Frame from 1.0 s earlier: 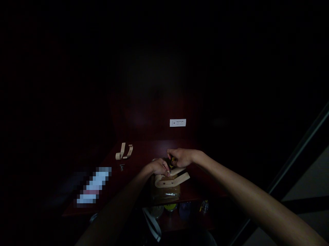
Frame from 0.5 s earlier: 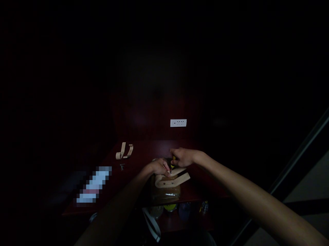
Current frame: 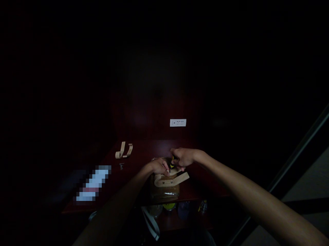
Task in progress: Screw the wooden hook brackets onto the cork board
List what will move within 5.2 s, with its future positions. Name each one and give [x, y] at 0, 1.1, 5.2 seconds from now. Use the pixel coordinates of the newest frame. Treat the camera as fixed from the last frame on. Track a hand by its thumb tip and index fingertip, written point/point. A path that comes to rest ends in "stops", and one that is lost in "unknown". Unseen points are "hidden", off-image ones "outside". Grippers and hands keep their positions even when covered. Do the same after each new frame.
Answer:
right hand: [174, 164]/[172, 161] [178, 164]/[174, 160] [169, 163]/[169, 156]

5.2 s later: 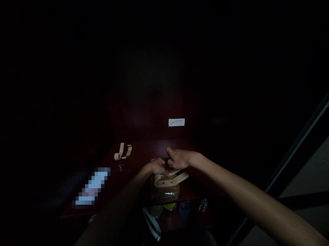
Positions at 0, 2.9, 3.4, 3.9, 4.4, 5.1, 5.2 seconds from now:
right hand: [169, 163]/[168, 156] [167, 158]/[167, 159] [170, 156]/[167, 159] [169, 159]/[164, 154] [172, 157]/[168, 154] stops

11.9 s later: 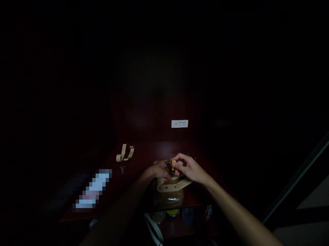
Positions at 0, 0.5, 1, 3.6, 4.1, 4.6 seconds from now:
right hand: [173, 164]/[171, 163] [172, 163]/[168, 161] [176, 165]/[178, 162] [171, 167]/[173, 165] [169, 163]/[176, 162] [173, 167]/[177, 164]

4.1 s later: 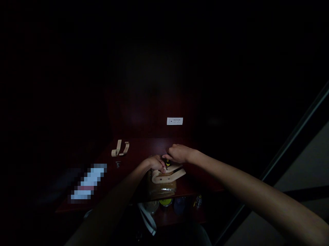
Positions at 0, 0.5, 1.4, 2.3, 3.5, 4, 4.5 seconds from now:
right hand: [164, 157]/[171, 156] [168, 160]/[171, 158] [164, 163]/[167, 159] [165, 160]/[170, 157] [165, 162]/[166, 157] [168, 165]/[165, 157] [166, 163]/[172, 159]

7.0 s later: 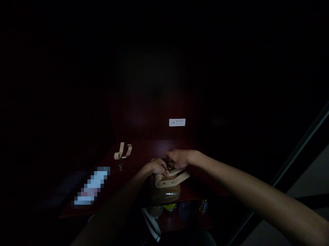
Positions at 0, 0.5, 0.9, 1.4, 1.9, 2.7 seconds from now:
right hand: [171, 167]/[167, 160] [169, 165]/[172, 161] [170, 165]/[169, 161] [172, 166]/[169, 159] [172, 167]/[176, 164] [169, 164]/[176, 163]

